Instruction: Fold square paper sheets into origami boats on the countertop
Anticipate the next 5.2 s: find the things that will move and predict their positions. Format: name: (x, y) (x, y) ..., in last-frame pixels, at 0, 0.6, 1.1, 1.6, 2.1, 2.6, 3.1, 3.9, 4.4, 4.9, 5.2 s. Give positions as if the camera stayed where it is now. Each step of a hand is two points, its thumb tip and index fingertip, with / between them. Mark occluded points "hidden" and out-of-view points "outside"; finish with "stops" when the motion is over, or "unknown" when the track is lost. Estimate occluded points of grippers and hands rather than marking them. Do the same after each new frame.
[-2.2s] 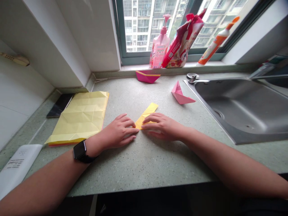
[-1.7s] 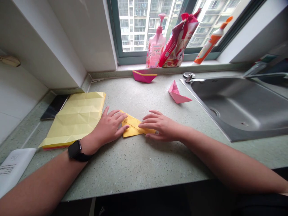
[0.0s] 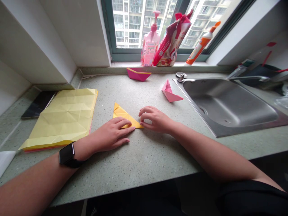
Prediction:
left hand: (130, 140)/(136, 131) (131, 140)/(137, 130) (131, 141)/(137, 130) (132, 141)/(137, 130) (134, 142)/(138, 129) (132, 138)/(133, 132) (131, 138)/(133, 133) (130, 137)/(133, 133) (130, 138)/(135, 132) (124, 129)/(125, 116) (125, 127)/(126, 123)
right hand: (140, 123)/(141, 125) (141, 130)/(139, 132) (144, 130)/(145, 133) (145, 127)/(142, 130) (144, 130)/(142, 132) (143, 130)/(143, 133) (144, 130)/(138, 130) (150, 127)/(145, 132) (144, 128)/(136, 130) (143, 129)/(140, 129) (143, 130)/(138, 127)

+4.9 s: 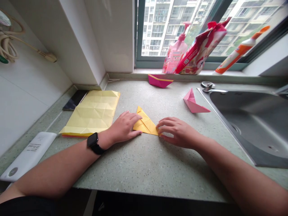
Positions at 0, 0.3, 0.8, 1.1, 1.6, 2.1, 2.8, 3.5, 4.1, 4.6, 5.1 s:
folded golden-yellow origami paper: (145, 124) (146, 124) (149, 121) (153, 118) (157, 119) (151, 118) (151, 123) (147, 124) (148, 126) (157, 117) (158, 121)
left hand: (141, 132)/(143, 121) (142, 131)/(143, 127) (141, 122)/(143, 122) (139, 120)/(143, 119) (143, 129)/(149, 123) (151, 134)/(153, 117) (151, 128)/(150, 122) (144, 127)/(146, 122) (141, 128)/(144, 116) (143, 119)/(141, 111) (146, 121)/(146, 117)
right hand: (160, 136)/(157, 135) (160, 138)/(155, 134) (161, 129)/(155, 125) (166, 114)/(160, 121) (162, 121)/(158, 121) (153, 128)/(152, 121) (151, 129)/(152, 121) (154, 128)/(151, 118) (155, 127)/(151, 116) (157, 124)/(154, 120) (154, 125)/(154, 115)

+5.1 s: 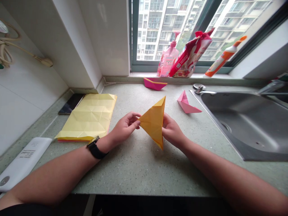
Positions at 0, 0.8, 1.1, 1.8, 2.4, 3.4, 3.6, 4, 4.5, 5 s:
folded golden-yellow origami paper: (154, 122) (148, 118) (146, 115) (146, 123) (148, 128) (144, 134) stops
left hand: (142, 122)/(142, 119) (140, 120)/(140, 118) (139, 118)/(139, 118) (143, 132)/(139, 109) (142, 134)/(143, 137) (145, 144)/(146, 127) (145, 144)/(146, 125) (146, 141)/(145, 124) (144, 141)/(146, 124) (145, 142)/(145, 122)
right hand: (150, 126)/(150, 117) (169, 118)/(160, 105) (152, 135)/(158, 103) (155, 127)/(153, 126) (153, 136)/(148, 129) (147, 133)/(145, 123) (148, 132)/(143, 122) (151, 131)/(147, 126) (155, 132)/(153, 132) (154, 132)/(150, 129)

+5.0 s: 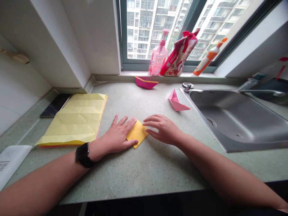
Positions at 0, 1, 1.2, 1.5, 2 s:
left hand: (138, 141)/(137, 121) (133, 133)/(133, 118) (133, 138)/(133, 122) (132, 139)/(134, 128) (132, 133)/(133, 133)

